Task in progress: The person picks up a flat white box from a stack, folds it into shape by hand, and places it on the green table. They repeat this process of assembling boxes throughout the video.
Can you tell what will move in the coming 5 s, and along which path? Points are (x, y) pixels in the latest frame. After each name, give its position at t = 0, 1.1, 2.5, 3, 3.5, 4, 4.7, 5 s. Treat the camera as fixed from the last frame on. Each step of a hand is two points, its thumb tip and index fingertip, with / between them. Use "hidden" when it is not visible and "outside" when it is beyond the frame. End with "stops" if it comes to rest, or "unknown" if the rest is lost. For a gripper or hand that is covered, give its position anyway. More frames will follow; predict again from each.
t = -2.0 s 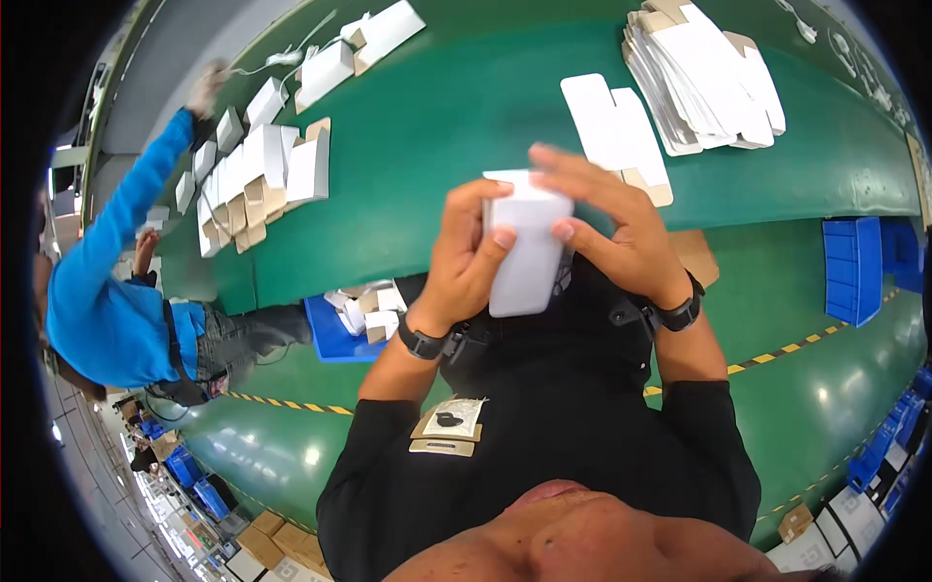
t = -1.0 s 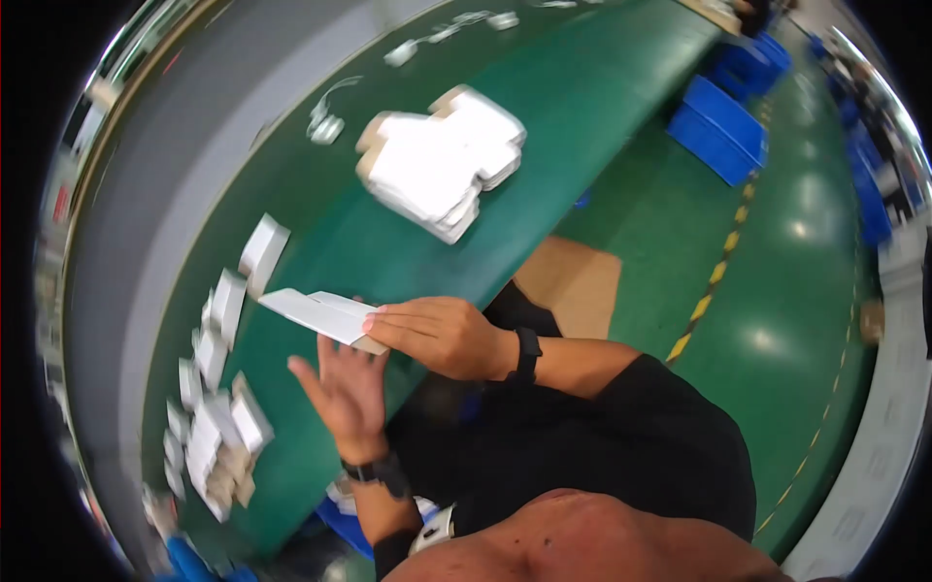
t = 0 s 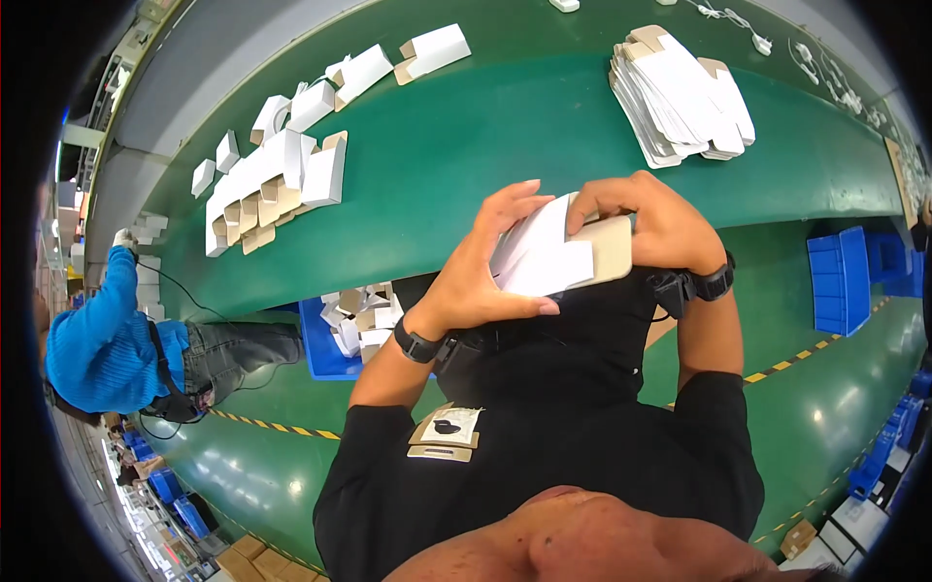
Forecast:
white cardboard box: (553, 250) (490, 184) (501, 243) (477, 215) (456, 59) (405, 21) stops
white cardboard box: hidden hidden hidden hidden (675, 67) (697, 75) (517, 233) (536, 236)
left hand: (549, 309)/(531, 183) (539, 221)/(457, 148) (533, 256)/(504, 194) (526, 221)/(518, 179) (446, 63)/(435, 61) (500, 75)/(501, 67) (503, 292)/(533, 187) (528, 258)/(500, 159)
right hand: (592, 251)/(578, 229) (537, 202)/(546, 153) (541, 208)/(535, 194) (548, 210)/(535, 190) (658, 111)/(677, 73) (708, 119)/(707, 102) (572, 223)/(577, 190) (574, 218)/(567, 174)

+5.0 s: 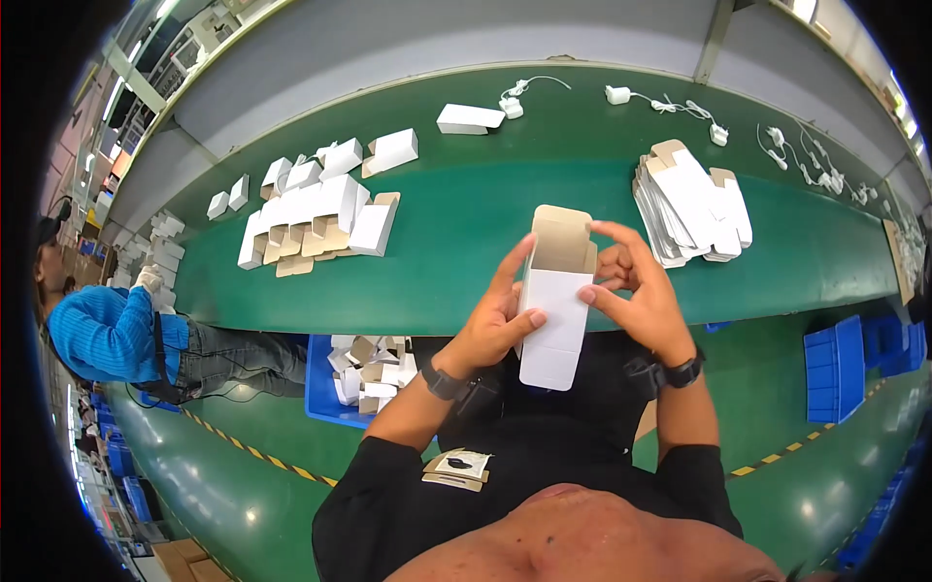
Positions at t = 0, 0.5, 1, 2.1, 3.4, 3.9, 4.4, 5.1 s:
white cardboard box: (556, 303) (558, 329) (560, 328) (535, 201) (490, 130) stops
white cardboard box: hidden hidden hidden (705, 185) (574, 339) (573, 339) (565, 342) (561, 348)
left hand: (548, 319)/(535, 244) (553, 321)/(540, 257) (551, 349)/(542, 270) (528, 181)/(512, 163) (563, 385)/(575, 285) (560, 383)/(570, 296) (564, 352)/(566, 291) (558, 325)/(540, 287)
right hand: (585, 292)/(582, 260) (586, 295)/(569, 281) (575, 310)/(570, 297) (686, 227)/(705, 199) (601, 315)/(611, 284) (603, 344)/(605, 324) (607, 350)/(600, 329) (581, 315)/(576, 293)

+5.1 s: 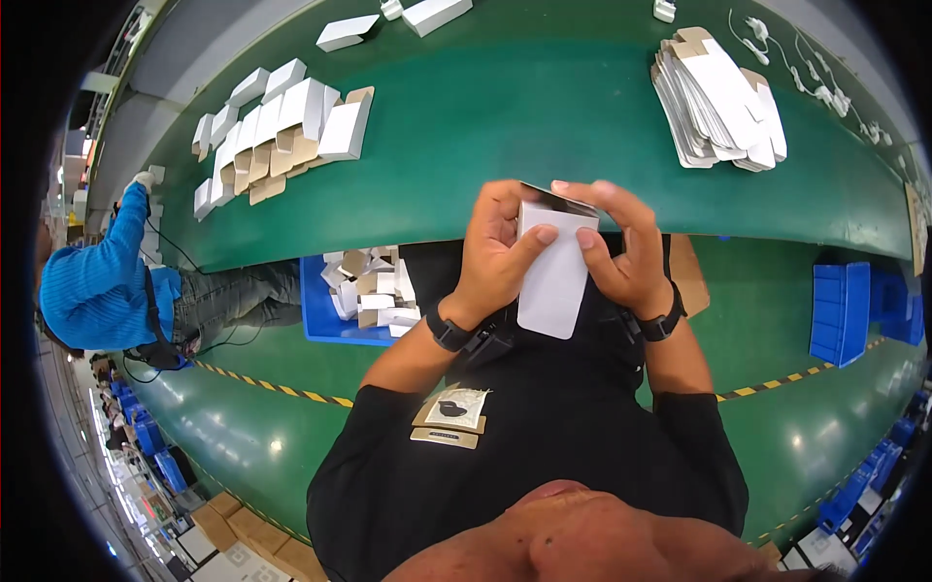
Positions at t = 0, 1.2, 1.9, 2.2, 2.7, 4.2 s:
white cardboard box: (555, 262) (549, 264) (490, 44) (476, 21) stops
white cardboard box: hidden hidden (725, 93) (741, 92) (536, 182) (544, 248)
left hand: (550, 236)/(528, 189) (554, 259)/(540, 199) (479, 28)/(458, 29) (478, 19)/(462, 22) (525, 223)/(558, 153) (551, 258)/(527, 165)
right hand: (578, 226)/(571, 198) (579, 237)/(561, 215) (708, 132)/(732, 109) (717, 130)/(724, 108) (595, 179)/(594, 149) (570, 215)/(561, 194)

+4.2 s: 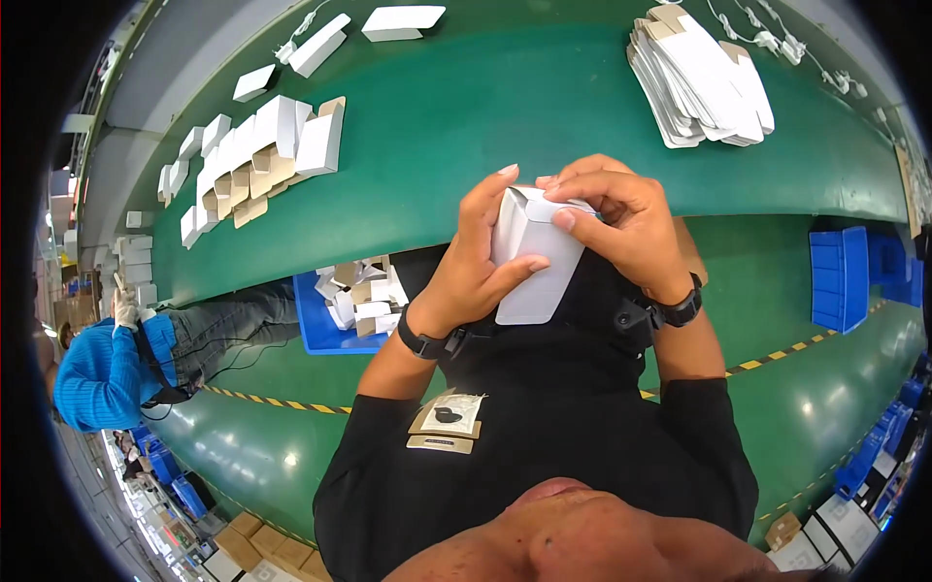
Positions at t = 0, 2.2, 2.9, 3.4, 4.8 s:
white cardboard box: (536, 255) (351, 15) stops
white cardboard box: (706, 73) (578, 241) (573, 250) (554, 235) (340, 81)
left hand: (544, 263)/(509, 170) (535, 272)/(546, 186) (569, 241)/(547, 168) (545, 253)/(517, 156) (376, 75)/(344, 37)
right hand: (559, 218)/(548, 198) (590, 237)/(606, 211) (601, 200)/(600, 163) (582, 195)/(565, 182) (716, 119)/(721, 94)

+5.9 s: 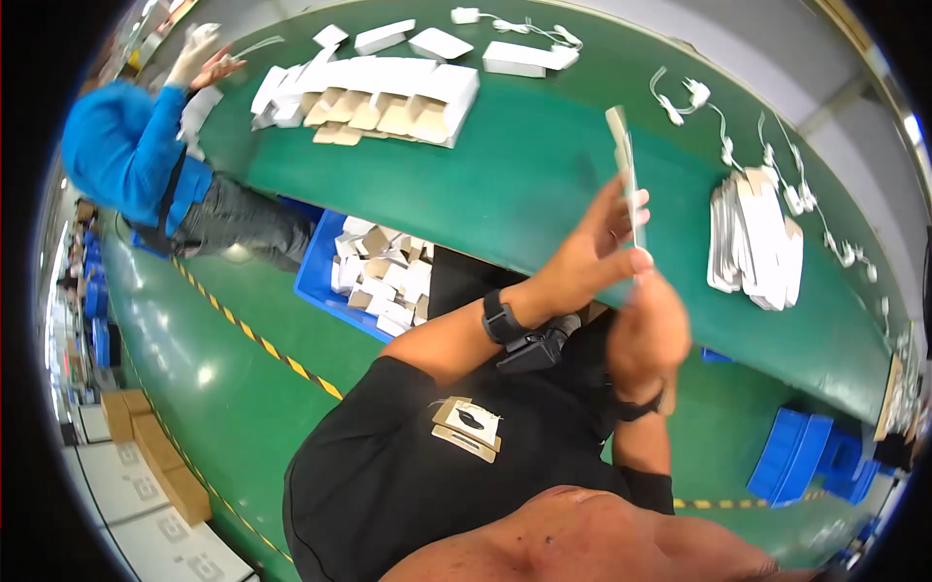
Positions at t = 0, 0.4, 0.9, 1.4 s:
white cardboard box: (629, 196) (612, 311) (596, 295) (579, 296)
left hand: (645, 268)/(645, 189) (561, 357)/(619, 271) (567, 334)/(612, 267) (574, 303)/(595, 236)
right hand: (633, 287)/(647, 266) (641, 290)/(647, 252) (620, 314)/(634, 293) (614, 282)/(621, 256)

